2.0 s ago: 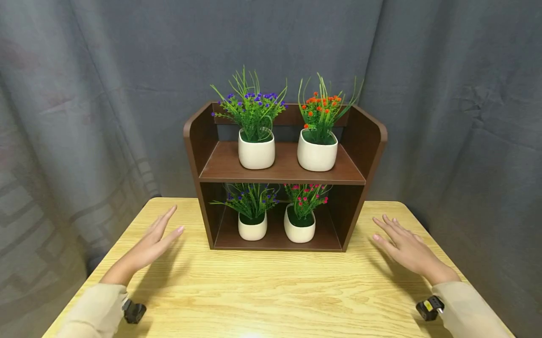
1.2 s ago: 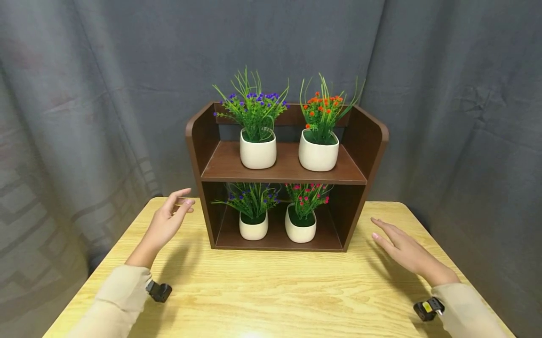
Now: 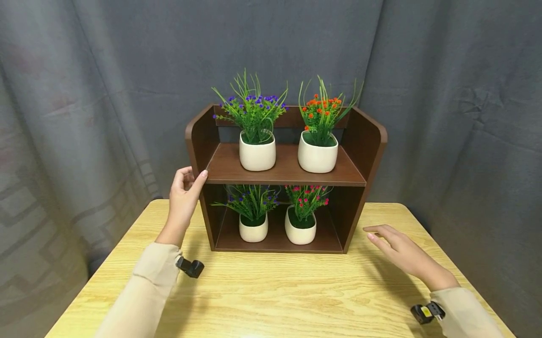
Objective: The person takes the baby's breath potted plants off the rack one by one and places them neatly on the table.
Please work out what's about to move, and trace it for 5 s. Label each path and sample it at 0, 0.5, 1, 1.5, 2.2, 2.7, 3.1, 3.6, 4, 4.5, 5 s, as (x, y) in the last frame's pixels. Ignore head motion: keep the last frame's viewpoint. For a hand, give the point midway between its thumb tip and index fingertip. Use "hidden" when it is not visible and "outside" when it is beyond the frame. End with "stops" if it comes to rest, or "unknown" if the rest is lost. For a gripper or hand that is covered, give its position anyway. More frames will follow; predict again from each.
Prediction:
right hand: (372, 235) (364, 230) (354, 215) (344, 192) (338, 164) (334, 147) (335, 141) (329, 139) (327, 139) (327, 140) (330, 142)

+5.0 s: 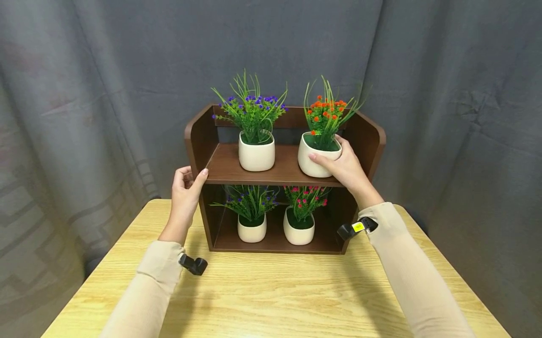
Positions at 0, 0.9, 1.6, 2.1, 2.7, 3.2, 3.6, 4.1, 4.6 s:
orange-flowered plant in white pot: (321, 144) (329, 154) (346, 165) (362, 182) (380, 199) (396, 215) (402, 226) (411, 237) (419, 245)
right hand: (329, 143) (336, 154) (349, 169) (365, 189) (385, 210) (401, 229) (409, 237) (424, 241) (431, 251)

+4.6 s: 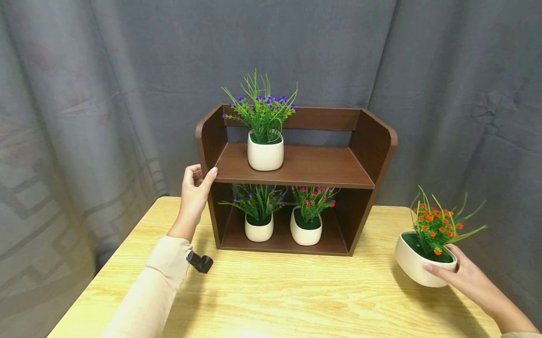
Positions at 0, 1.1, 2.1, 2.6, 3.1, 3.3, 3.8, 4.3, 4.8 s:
orange-flowered plant in white pot: (429, 250) (437, 263) (437, 270) (437, 269) (442, 269) stops
right hand: (442, 256) (454, 269) (446, 278) (454, 270) (472, 268) (475, 256) (476, 240) (477, 223) (460, 212)

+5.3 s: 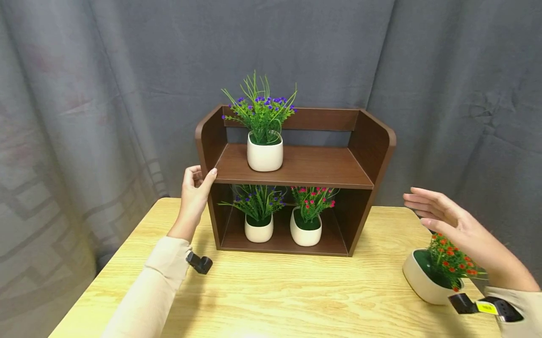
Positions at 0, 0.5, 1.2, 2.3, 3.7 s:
right hand: (424, 205) (388, 197) (345, 179) (288, 152) (272, 138)

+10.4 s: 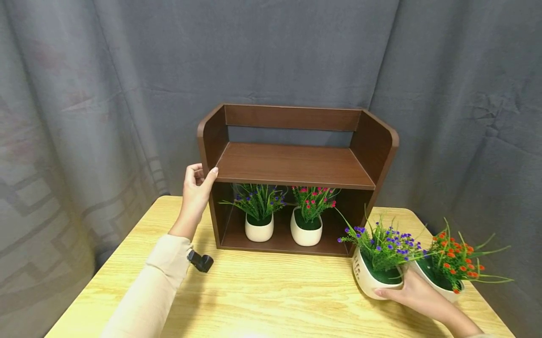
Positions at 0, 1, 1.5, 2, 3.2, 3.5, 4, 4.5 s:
right hand: (389, 268) (388, 273) (395, 277) (403, 263) (411, 216) (407, 205) (394, 185) (389, 174)

